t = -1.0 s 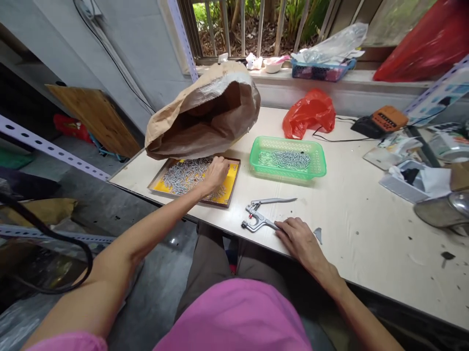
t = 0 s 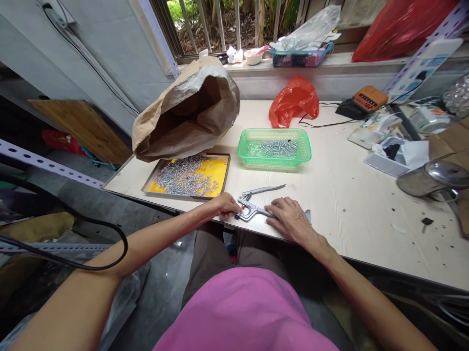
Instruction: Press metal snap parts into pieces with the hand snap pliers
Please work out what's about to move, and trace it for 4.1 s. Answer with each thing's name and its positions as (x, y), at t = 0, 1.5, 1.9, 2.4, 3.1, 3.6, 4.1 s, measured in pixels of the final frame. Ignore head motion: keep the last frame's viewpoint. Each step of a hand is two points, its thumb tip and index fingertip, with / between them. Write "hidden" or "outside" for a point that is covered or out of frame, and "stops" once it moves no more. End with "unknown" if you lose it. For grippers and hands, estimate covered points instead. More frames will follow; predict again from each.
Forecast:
silver hand snap pliers: (255, 208) (267, 207) (262, 203) (252, 211) stops
left hand: (246, 213)/(239, 214) (272, 211)/(269, 205) (272, 214)/(276, 206) (271, 228)/(279, 223) (273, 229)/(277, 221) (237, 211)/(237, 196) (218, 201)/(209, 186)
right hand: (270, 217)/(267, 208) (277, 210)/(279, 211) (278, 208)/(278, 198) (246, 207)/(246, 207) (253, 141)/(252, 137) (221, 160)/(220, 160) (216, 167)/(217, 164)

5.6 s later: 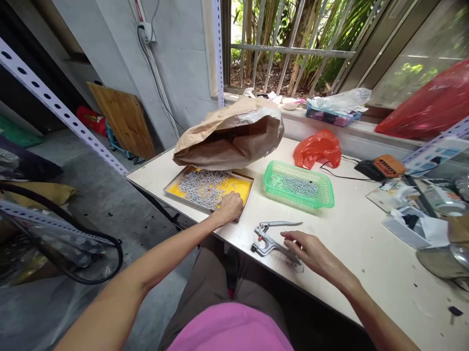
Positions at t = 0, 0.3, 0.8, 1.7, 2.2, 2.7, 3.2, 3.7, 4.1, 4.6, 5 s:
silver hand snap pliers: (272, 242) (272, 243) (273, 241) (273, 241) (273, 240) (286, 238) (282, 234) (270, 243) (272, 243) (272, 243) (276, 243)
small metal snap part: hidden (240, 206) (260, 232) (261, 238) (262, 239) hidden hidden hidden (251, 230) hidden hidden
left hand: (241, 205)/(240, 208) (237, 205)/(239, 206) (260, 236)/(259, 237) (263, 242)/(258, 243) (265, 241)/(257, 244) (283, 250)/(287, 231) (287, 245)/(289, 240) (291, 262)/(296, 263) (246, 216)/(249, 216) (237, 207)/(236, 211) (261, 238)/(258, 241)
right hand: (287, 241)/(280, 237) (281, 252)/(275, 249) (290, 252)/(282, 249) (288, 256)/(291, 223) (288, 253)/(293, 235) (290, 253)/(294, 237) (292, 245)/(295, 237) (273, 232)/(269, 231) (256, 229)/(253, 230) (290, 217)/(287, 214) (288, 251)/(284, 252)

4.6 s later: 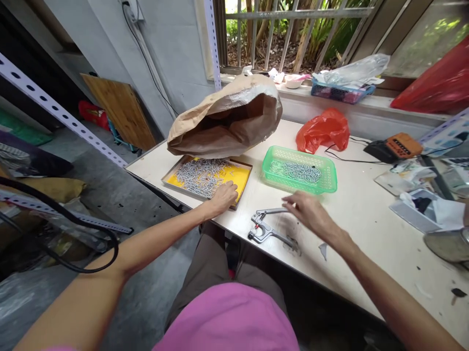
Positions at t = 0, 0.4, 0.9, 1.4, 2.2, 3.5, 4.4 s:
silver hand snap pliers: (267, 230) (271, 229) (273, 228) (272, 228) (283, 228) (266, 225) (268, 229)
left hand: (233, 195)/(232, 200) (256, 225)/(253, 228) (258, 230)/(252, 233) (261, 231)/(252, 233) (282, 239)/(286, 222) (268, 251)/(272, 250) (251, 221)/(249, 223)
right hand: (286, 204)/(283, 201) (283, 237)/(280, 237) (285, 237)/(281, 238) (280, 239)/(286, 211) (288, 241)/(293, 230) (249, 227)/(252, 230) (277, 239)/(273, 232)

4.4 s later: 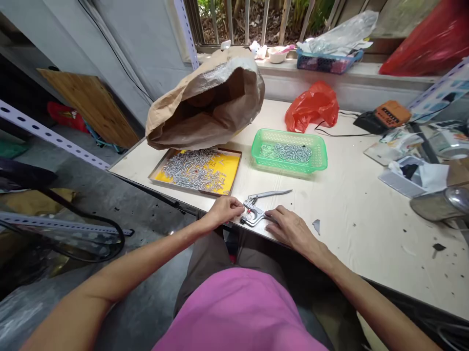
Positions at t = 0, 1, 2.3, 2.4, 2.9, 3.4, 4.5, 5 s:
silver hand snap pliers: (261, 214) (262, 212) (274, 211) (274, 211) (273, 208) (260, 211) stops
small metal snap part: (244, 207) (248, 211) hidden hidden hidden (248, 216) hidden hidden
left hand: (243, 208)/(241, 211) (251, 217)/(245, 218) (277, 220)/(274, 208) (278, 220)/(274, 208) (279, 211)/(275, 207) (279, 225)/(285, 221) (224, 191)/(224, 195) (250, 209)/(248, 212)
right hand: (270, 223)/(266, 216) (272, 223)/(276, 192) (281, 221)/(280, 213) (281, 220)/(280, 211) (281, 210)/(282, 210) (286, 194)/(283, 191) (292, 149)/(291, 143) (275, 221)/(272, 219)

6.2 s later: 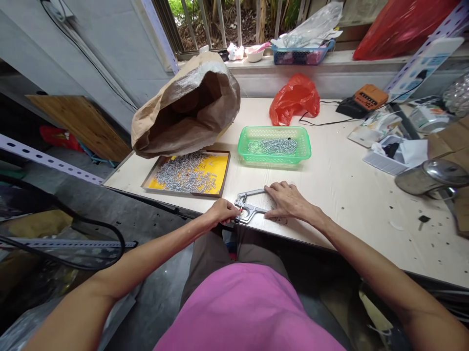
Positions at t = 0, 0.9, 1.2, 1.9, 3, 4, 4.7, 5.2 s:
silver hand snap pliers: (254, 209) (265, 204) (266, 206) (250, 207) (248, 208) (258, 203) stops
left hand: (243, 213)/(237, 217) (268, 213)/(266, 203) (269, 209)/(264, 208) (273, 223)/(277, 222) (214, 192)/(215, 193) (249, 206)/(243, 211) (248, 210)/(244, 213) (249, 205)/(243, 209)
right hand: (266, 217)/(265, 191) (271, 213)/(274, 206) (272, 208)/(274, 211) (259, 191)/(257, 189) (260, 213)/(259, 210) (273, 204)/(274, 209) (271, 209)/(265, 178) (271, 205)/(266, 189)

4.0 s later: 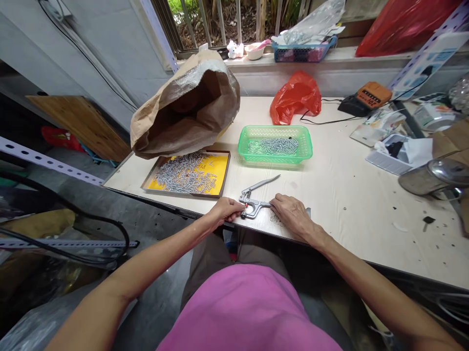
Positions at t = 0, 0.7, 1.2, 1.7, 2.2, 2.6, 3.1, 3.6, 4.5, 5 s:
silver hand snap pliers: (259, 204) (259, 203) (259, 203) (270, 199) (262, 199) (254, 210) (243, 212) (243, 212) (250, 208) (253, 208)
small metal snap part: (245, 207) (245, 208) (245, 206) (244, 208) (243, 210) (243, 211) (237, 198) (264, 155) hidden hidden
left hand: (249, 207)/(243, 213) (248, 211)/(244, 215) (249, 206)/(244, 210) (269, 208)/(267, 197) (270, 210)/(272, 201) (281, 229)/(283, 217) (220, 196)/(222, 197) (215, 196)/(219, 198) (234, 212)/(238, 212) (242, 208)/(241, 211)
right hand: (273, 205)/(275, 210) (272, 210)/(265, 179) (272, 205)/(267, 189) (275, 209)/(277, 199) (274, 205)/(275, 196) (261, 189)/(258, 186) (237, 197)/(236, 197) (265, 157)/(264, 155) (262, 215)/(258, 210) (263, 216)/(259, 210)

